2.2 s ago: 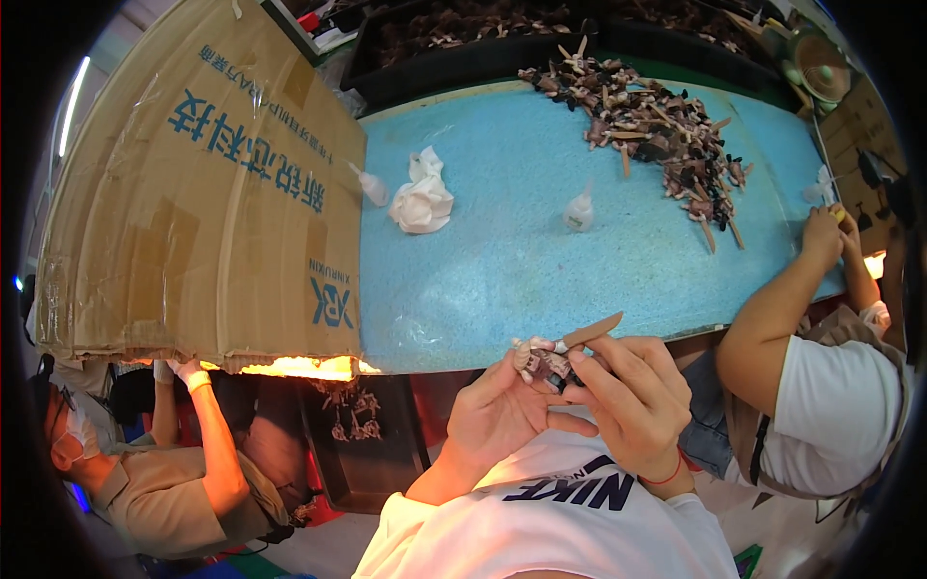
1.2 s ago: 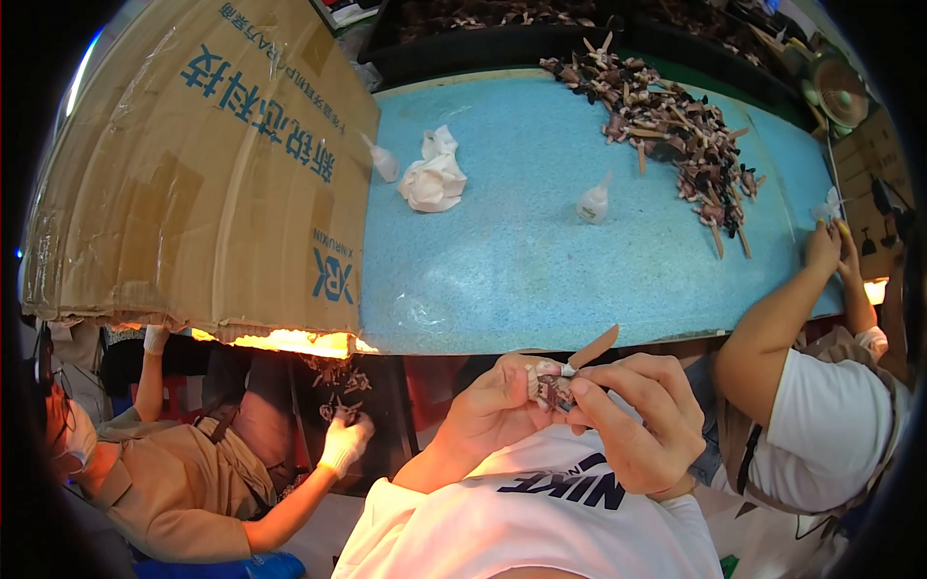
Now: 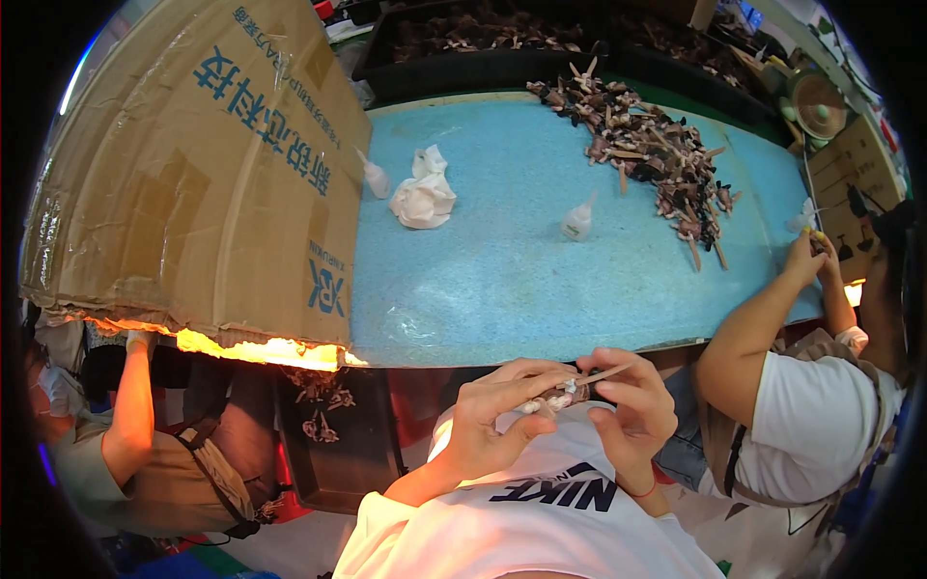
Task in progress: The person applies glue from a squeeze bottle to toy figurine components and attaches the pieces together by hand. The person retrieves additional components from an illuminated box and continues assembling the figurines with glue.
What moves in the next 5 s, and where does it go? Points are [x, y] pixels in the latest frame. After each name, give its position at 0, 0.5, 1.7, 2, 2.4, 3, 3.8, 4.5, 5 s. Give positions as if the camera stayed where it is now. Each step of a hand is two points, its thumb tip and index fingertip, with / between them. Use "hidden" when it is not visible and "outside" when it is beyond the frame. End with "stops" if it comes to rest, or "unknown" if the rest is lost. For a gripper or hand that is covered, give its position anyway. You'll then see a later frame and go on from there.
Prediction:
toy figurine with tan sword: [558, 395] [517, 372] [546, 330] [561, 327] [563, 333] [577, 357] [579, 358] [575, 361] [563, 353]
left hand: [564, 434]/[566, 377] [471, 367]/[501, 365] [493, 323]/[549, 315] [507, 322]/[563, 314] [513, 327]/[565, 320] [593, 385]/[578, 328] [590, 387]/[578, 331] [541, 377]/[566, 344] [511, 350]/[558, 341]
right hand: [582, 410]/[598, 387] [533, 392]/[528, 374] [523, 365]/[513, 366] [531, 360]/[513, 356] [524, 356]/[512, 350] [523, 373]/[516, 369] [529, 379]/[520, 374] [526, 377]/[511, 361] [533, 374]/[521, 362]

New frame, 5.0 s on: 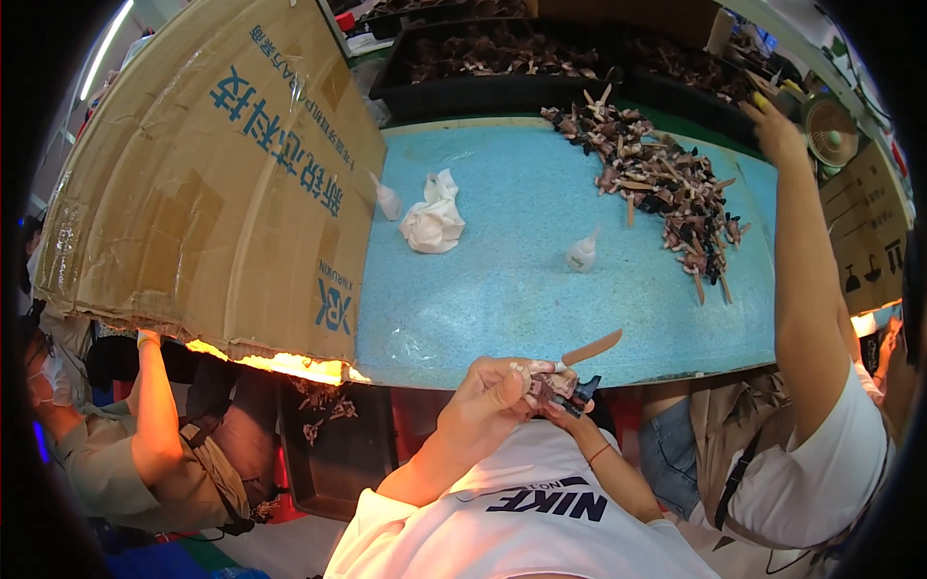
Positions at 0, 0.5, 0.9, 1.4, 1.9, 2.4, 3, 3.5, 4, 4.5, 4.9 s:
toy figurine with tan sword: [553, 386] [546, 380] [541, 372] [558, 378] [566, 364] [557, 271] hidden hidden hidden hidden hidden
toy figurine with tan sword: [694, 262] [694, 262] [694, 262] [694, 262] [694, 262] [694, 262] [694, 262] [694, 262] [694, 262] [694, 262] [683, 292]
left hand: [503, 381]/[551, 374] [496, 364]/[554, 372] [488, 356]/[538, 356] [571, 406]/[557, 351] [559, 389]/[550, 343] [563, 296]/[553, 264] [533, 82]/[519, 68] [503, 236]/[506, 232] [514, 333]/[519, 326] [519, 356]/[525, 349] [533, 363]/[539, 355]
right hand: [532, 399]/[521, 386] [529, 390]/[523, 381] [528, 380]/[520, 376] [521, 387]/[512, 381] [521, 396]/[513, 393] [518, 396]/[510, 399] [518, 395]/[508, 397] [513, 398]/[506, 400] [530, 427]/[526, 423] [693, 305]/[705, 288] [700, 313]/[702, 305]

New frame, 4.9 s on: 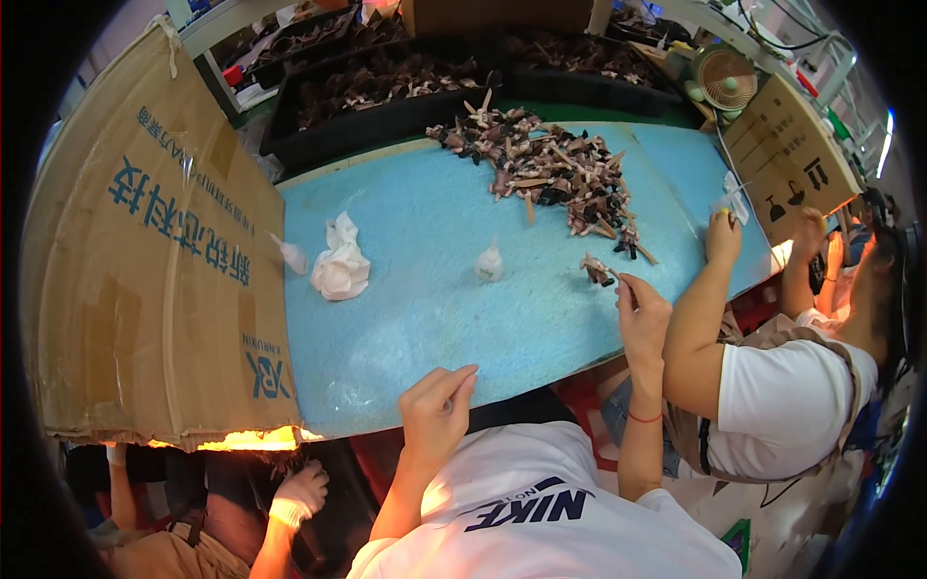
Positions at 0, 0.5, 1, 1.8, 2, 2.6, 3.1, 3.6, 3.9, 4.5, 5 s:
toy figurine with tan sword: [598, 272] [558, 297] stops
white glue squeeze bottle with long nozzle: [490, 263] [490, 263] [494, 260] [559, 243] [568, 212] [579, 147] [573, 119] [531, 152] [531, 156] [542, 179] [565, 212]
right hand: [622, 287]/[622, 279] [594, 300]/[585, 295] [498, 274]/[505, 249] [571, 223]/[566, 203] [594, 189]/[586, 164] [637, 143]/[627, 82] [603, 102]/[615, 59] [522, 133]/[550, 108] [526, 134]/[547, 112] [530, 170]/[532, 139] [556, 212]/[550, 175]

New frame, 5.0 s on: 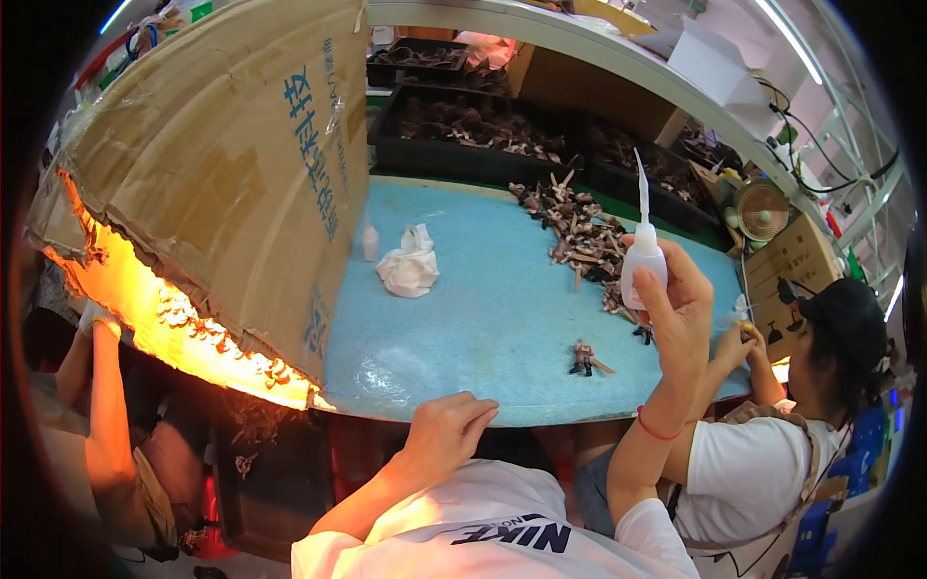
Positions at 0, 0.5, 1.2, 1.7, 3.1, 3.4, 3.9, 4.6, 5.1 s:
white glue squeeze bottle with long nozzle: [643, 271] [595, 322] [556, 349] [552, 346] [544, 363] [558, 381] [579, 387] [632, 410] [631, 409]
small round tan toy part: hidden hidden hidden hidden [356, 441] [473, 366] [483, 350] stops
left hand: [488, 415]/[491, 410] [399, 432]/[403, 427] [253, 339]/[251, 331] [264, 257]/[270, 252] [335, 435]/[337, 436] [461, 363]/[463, 361] [467, 344]/[469, 342] [577, 364]/[564, 353] [573, 370]/[560, 353]
right hand: [632, 272]/[631, 248] [601, 321]/[591, 288] [558, 352]/[555, 322] [553, 352]/[552, 325] [544, 368]/[541, 348] [557, 384]/[554, 366] [572, 394]/[571, 372] [635, 419]/[631, 396] [630, 411]/[629, 393]

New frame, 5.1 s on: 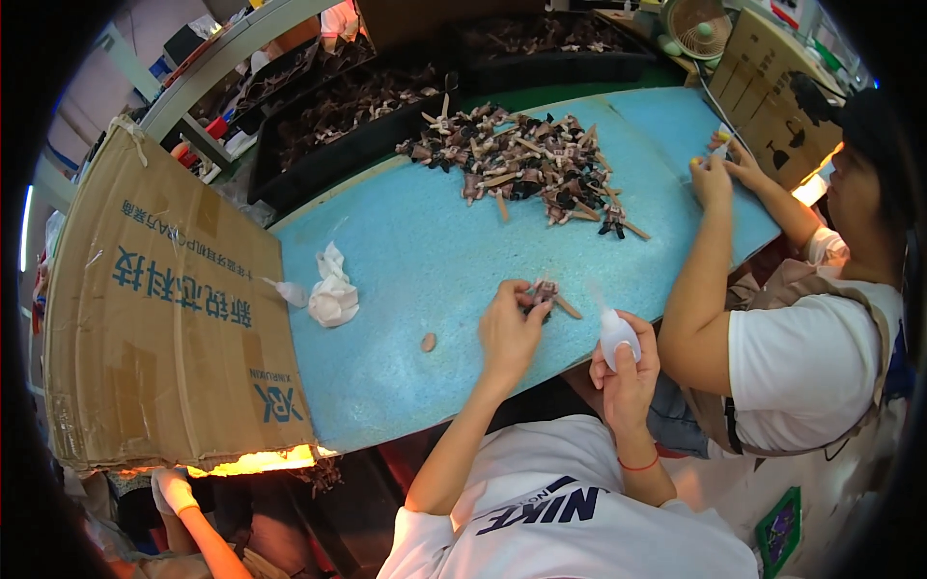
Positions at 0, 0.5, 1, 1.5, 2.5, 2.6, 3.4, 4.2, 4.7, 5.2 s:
toy figurine with tan sword: [539, 297] [455, 375] [422, 404] [417, 412] stops
white glue squeeze bottle with long nozzle: [618, 339] [588, 349] [567, 401] [529, 431] [484, 437] [483, 437] [512, 421] [503, 426] [499, 428] [475, 439]
left hand: [544, 310]/[522, 297] [472, 388]/[456, 376] [436, 410]/[411, 408] [433, 420]/[406, 417] stops
right hand: [615, 343]/[610, 318] [590, 357]/[583, 327] [565, 421]/[570, 376] [509, 452]/[529, 401] [460, 455]/[490, 404] [460, 456]/[490, 403] [486, 449]/[516, 389] [480, 454]/[501, 390] [476, 460]/[500, 395] [455, 459]/[472, 408]

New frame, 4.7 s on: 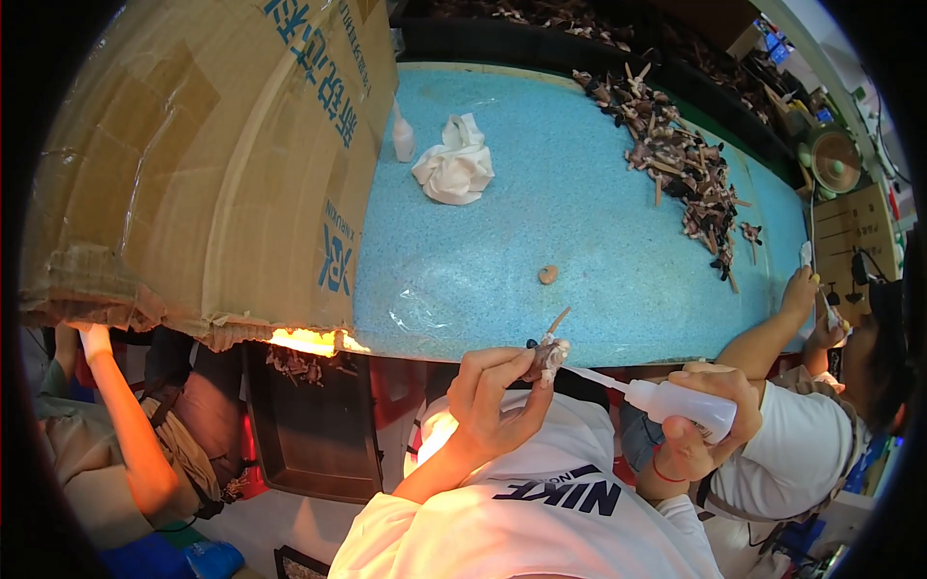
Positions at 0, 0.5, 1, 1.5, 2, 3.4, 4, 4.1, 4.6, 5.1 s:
white glue squeeze bottle with long nozzle: [685, 408] [678, 414] [679, 415] [689, 414] [678, 418] [680, 431] [683, 427] [686, 425] [680, 418] [691, 411]
right hand: [655, 434]/[684, 376] [648, 429]/[678, 381] [641, 432]/[676, 386] [656, 424]/[688, 385] [643, 429]/[673, 388] [642, 451]/[672, 405] [651, 440]/[681, 402] [654, 440]/[680, 399] [654, 427]/[682, 391] [672, 428]/[695, 386]

